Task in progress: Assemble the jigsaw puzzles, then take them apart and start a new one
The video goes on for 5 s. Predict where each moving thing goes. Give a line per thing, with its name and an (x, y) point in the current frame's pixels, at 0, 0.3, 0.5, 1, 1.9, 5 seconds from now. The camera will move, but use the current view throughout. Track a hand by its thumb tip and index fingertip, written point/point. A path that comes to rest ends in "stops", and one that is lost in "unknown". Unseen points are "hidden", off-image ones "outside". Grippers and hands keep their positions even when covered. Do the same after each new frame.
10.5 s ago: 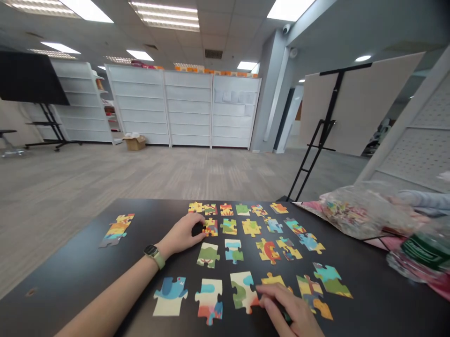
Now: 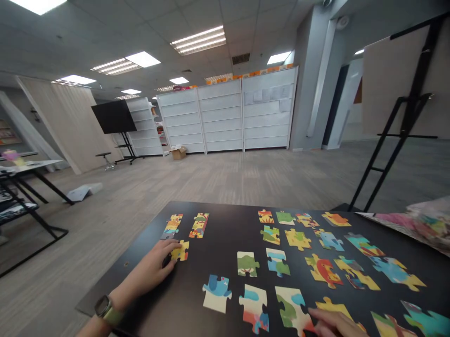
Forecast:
yellow puzzle piece with red edge: (180, 251) (201, 258) (217, 247) (232, 223) (229, 239) (220, 217)
yellow puzzle piece with red lion mane: (324, 271) (324, 271) (324, 271) (324, 271) (323, 268) (233, 219)
left hand: (175, 259)/(184, 248) (195, 266)/(205, 257) (212, 252)/(220, 247) (230, 229)/(233, 224) (221, 243)/(229, 239) (280, 227)/(278, 219)

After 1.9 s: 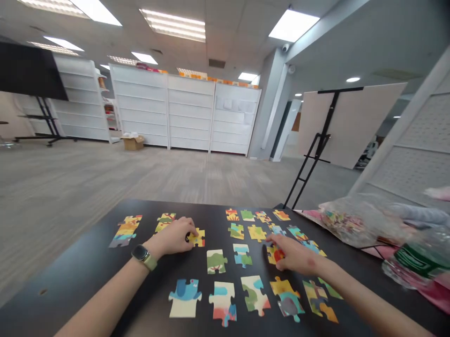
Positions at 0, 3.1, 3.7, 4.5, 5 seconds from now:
yellow puzzle piece with red edge: (198, 238) (190, 216) stops
yellow puzzle piece with red lion mane: (276, 254) (203, 217) stops
left hand: (191, 243)/(199, 238) (245, 223)/(244, 216) (242, 227)/(241, 219) (206, 227)/(209, 231) (206, 232)/(210, 236)

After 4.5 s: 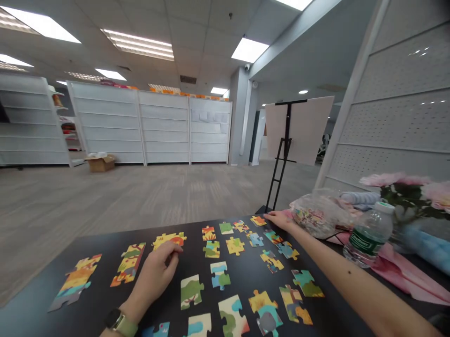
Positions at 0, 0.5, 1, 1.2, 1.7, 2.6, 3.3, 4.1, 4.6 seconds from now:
orange and yellow puzzle piece: (258, 221) (259, 222) (260, 223) (258, 222) (247, 213) (219, 226) (210, 234) stops
left hand: (176, 254)/(180, 257) (175, 259)/(180, 263) (178, 261)/(183, 265) (178, 262)/(183, 266) (178, 262)/(184, 266) (179, 262)/(185, 265) (180, 265)/(187, 268) (182, 268)/(188, 270) (188, 280)/(192, 276)

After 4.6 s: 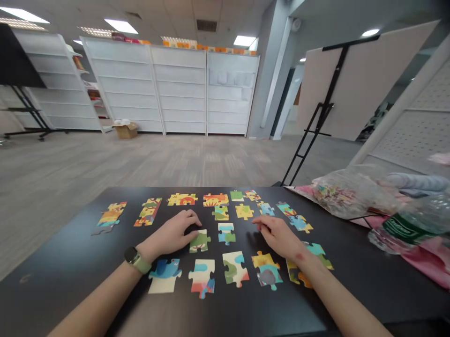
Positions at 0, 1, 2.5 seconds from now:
green and yellow puzzle piece: (221, 213) (219, 212) (241, 237)
blue, white and green puzzle piece: (226, 233) (226, 233) (215, 231)
left hand: (198, 232)/(202, 229) (189, 223)/(192, 227) (204, 236)/(211, 235)
right hand: (263, 225)/(252, 224) (229, 219)/(218, 216) (243, 244)/(239, 228)

